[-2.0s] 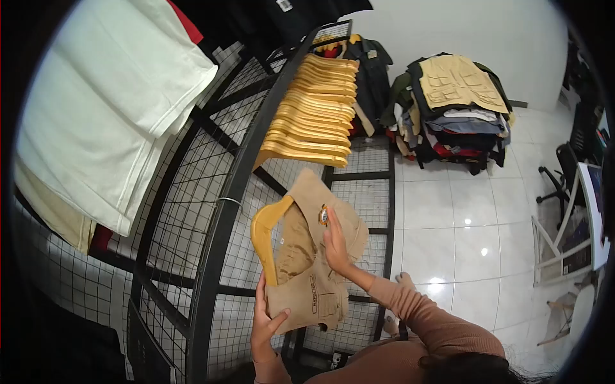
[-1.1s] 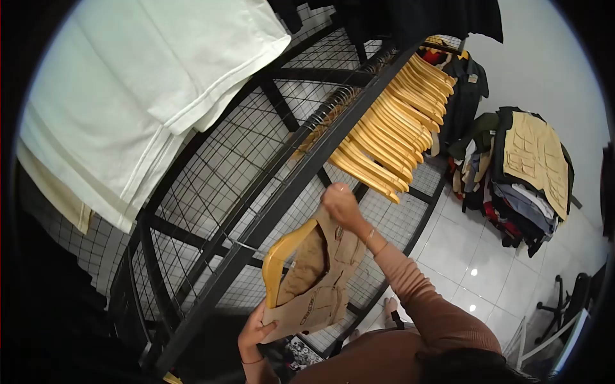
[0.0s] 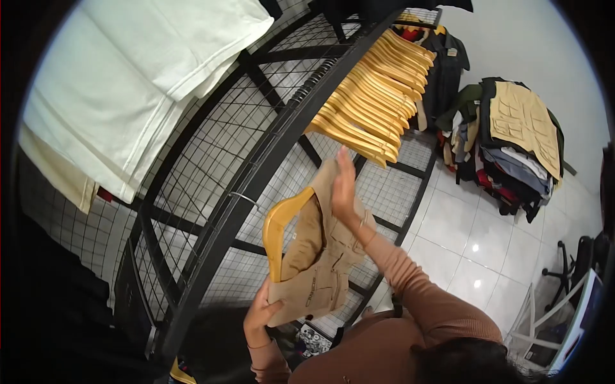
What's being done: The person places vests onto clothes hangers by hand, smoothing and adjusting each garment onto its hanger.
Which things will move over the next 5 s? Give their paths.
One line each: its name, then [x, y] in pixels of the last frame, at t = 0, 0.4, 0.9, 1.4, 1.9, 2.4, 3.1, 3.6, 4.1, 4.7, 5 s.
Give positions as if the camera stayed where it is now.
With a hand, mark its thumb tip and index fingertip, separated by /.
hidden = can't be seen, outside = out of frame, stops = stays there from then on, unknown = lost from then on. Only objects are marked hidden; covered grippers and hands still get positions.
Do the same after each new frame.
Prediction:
tan utility vest: [322, 254] [316, 267] [322, 267] [324, 262] [322, 268] [323, 251] [321, 236] [340, 247] [338, 230] [316, 254] [317, 262]
wooden clothes hanger: [275, 221] [277, 216] [277, 214] [282, 216] [283, 219] [288, 210] [267, 221] [275, 236] [272, 216] [269, 219] [270, 220]
left hand: [284, 305]/[278, 268] [275, 309]/[275, 273] [278, 306]/[281, 271] [280, 307]/[284, 271] [286, 310]/[288, 273] [286, 304]/[284, 268] [256, 286]/[245, 277] [250, 251]/[224, 250] [346, 256]/[292, 241] [325, 285]/[283, 246] [318, 296]/[281, 249]
right hand: [332, 176]/[336, 156] [341, 228]/[351, 217] [313, 283]/[327, 266] [324, 293]/[337, 280] [325, 286]/[331, 274] [320, 247]/[315, 247] [326, 168]/[329, 166] [357, 235]/[356, 238] [335, 274]/[322, 255] [322, 294]/[318, 277] [333, 274]/[333, 253]

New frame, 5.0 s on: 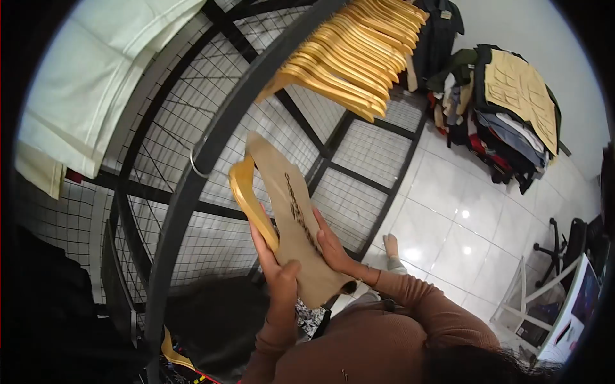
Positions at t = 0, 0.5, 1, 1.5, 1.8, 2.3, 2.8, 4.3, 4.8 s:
tan utility vest: [298, 226] [315, 212] [310, 217] [306, 224] [311, 222] [310, 207] [313, 215] [319, 214] [314, 203]
wooden clothes hanger: [240, 180] [247, 171] [251, 173] [249, 178] [248, 183] [246, 184] [262, 194] [250, 171] [252, 168]
left hand: [298, 265]/[255, 212] [296, 268]/[259, 210] [288, 275]/[259, 212] [277, 281]/[254, 212] [273, 263]/[249, 207] [276, 232]/[254, 200] [287, 266]/[264, 222] [302, 266]/[269, 216] [307, 323]/[306, 314]
right hand: [317, 238]/[317, 215] [326, 260]/[331, 244] [310, 261]/[313, 244] [272, 172]/[274, 140] [298, 140]/[296, 128] [284, 111]/[288, 118] [278, 150]/[270, 132] [312, 275]/[311, 255] [376, 331]/[377, 327]

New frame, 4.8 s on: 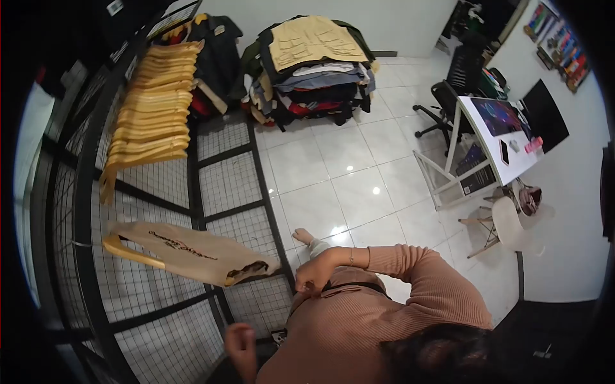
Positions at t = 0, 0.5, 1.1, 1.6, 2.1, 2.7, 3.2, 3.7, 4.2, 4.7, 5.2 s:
tan utility vest: [197, 252] [197, 252] [197, 252] [197, 252] [197, 252] [197, 252] [197, 252] [197, 252] [197, 252] [197, 252] [180, 238]
left hand: [250, 333]/[243, 327] [287, 347]/[283, 343] [276, 344]/[271, 341] [270, 337]/[265, 333] [272, 339]/[267, 335] [270, 339]/[264, 335] [273, 341]/[267, 338] [279, 342]/[276, 340] [286, 352]/[283, 346] [288, 355]/[285, 346] [152, 298]/[139, 296]
right hand: [314, 296]/[313, 293] [312, 291]/[306, 284] [318, 282]/[317, 276] [313, 277]/[311, 272] [306, 276]/[303, 275] [289, 285]/[286, 285] [292, 288]/[289, 288] [297, 291]/[294, 290] [302, 292]/[302, 289] [245, 272]/[241, 264] [185, 201]/[175, 176]

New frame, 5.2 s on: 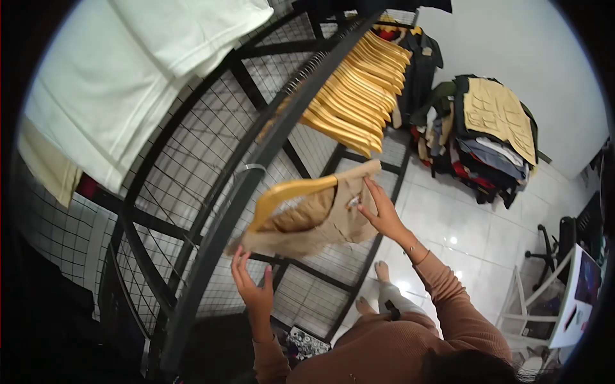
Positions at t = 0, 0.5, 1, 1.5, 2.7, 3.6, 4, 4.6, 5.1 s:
tan utility vest: [317, 221] [320, 231] [319, 228] [329, 203] [323, 232] [314, 228] [313, 226] [317, 234] [319, 229]
wooden clothes hanger: [274, 196] [274, 208] [279, 204] [286, 192] [285, 194] [271, 205] [272, 210] [276, 203] [282, 189]
left hand: [269, 265]/[257, 255] [281, 264]/[277, 257] [292, 274]/[286, 266] [300, 281]/[290, 253] [310, 304]/[297, 262] [295, 283]/[285, 253] [298, 285]/[288, 254] [300, 289]/[290, 260] [304, 291]/[300, 254]
right hand: [361, 206]/[367, 178] [322, 155]/[317, 146] [320, 148]/[316, 153] [305, 263]/[313, 231] [312, 291]/[315, 265] [292, 131]/[300, 138] [299, 136]/[303, 144] [316, 164]/[313, 143] [317, 268]/[323, 251]

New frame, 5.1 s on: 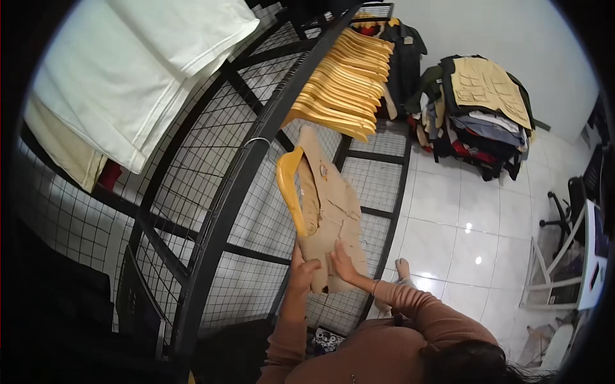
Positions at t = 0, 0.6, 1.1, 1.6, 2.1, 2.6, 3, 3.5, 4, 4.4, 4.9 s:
tan utility vest: [329, 216] [333, 228] [336, 230] [334, 222] [323, 182] [314, 189] [310, 216] [310, 242] [324, 241] [329, 247] [330, 216]
wooden clothes hanger: [286, 168] [287, 172] [289, 173] [284, 187] [282, 188] [282, 192] [286, 183] [287, 176] [279, 181] [285, 184] [288, 172]
left hand: [318, 264]/[310, 230] [314, 271]/[310, 235] [318, 276]/[312, 239] [312, 279]/[307, 253] [307, 249]/[304, 232] [310, 271]/[297, 262] [291, 279]/[279, 274] [273, 282]/[256, 267] [284, 292]/[263, 278] [324, 269]/[297, 238] [320, 276]/[303, 239]
right hand: [330, 250]/[335, 235] [340, 266]/[347, 251] [343, 265]/[349, 252] [324, 189]/[327, 177] [311, 137]/[302, 131] [295, 135]/[297, 140] [301, 129]/[306, 138] [304, 147]/[313, 153] [345, 198]/[354, 195] [320, 259]/[316, 249] [322, 256]/[327, 238]

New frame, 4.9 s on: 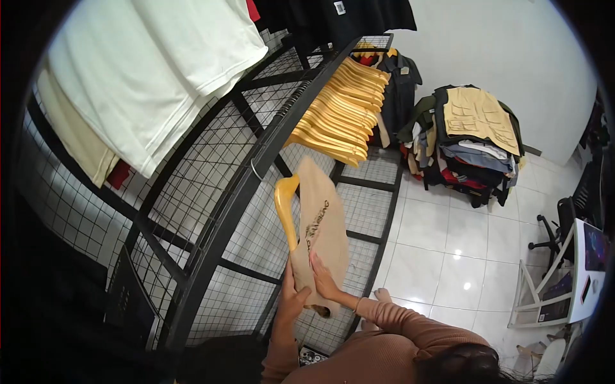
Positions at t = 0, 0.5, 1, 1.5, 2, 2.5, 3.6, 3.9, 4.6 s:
tan utility vest: [320, 235] [313, 236] [315, 218] [320, 221] [315, 235] [312, 239] [322, 243] [315, 256] [324, 226]
wooden clothes hanger: [283, 192] [273, 207] [277, 208] [276, 210] [275, 205] [279, 196] [281, 200] [276, 209] [273, 218]
left hand: [308, 289]/[294, 254] [305, 297]/[297, 273] [316, 288]/[308, 273] [320, 292]/[315, 274] [316, 298]/[310, 280] [311, 298]/[307, 277] [309, 307]/[303, 283] [310, 312]/[304, 290] [323, 303]/[315, 293]
right hand: [310, 273]/[316, 256] [302, 254]/[300, 234] [289, 182]/[281, 178] [285, 173]/[283, 176] [287, 178]/[279, 174] [310, 268]/[309, 246] [316, 255]/[320, 234] [329, 287]/[331, 274] [288, 159]/[290, 164]

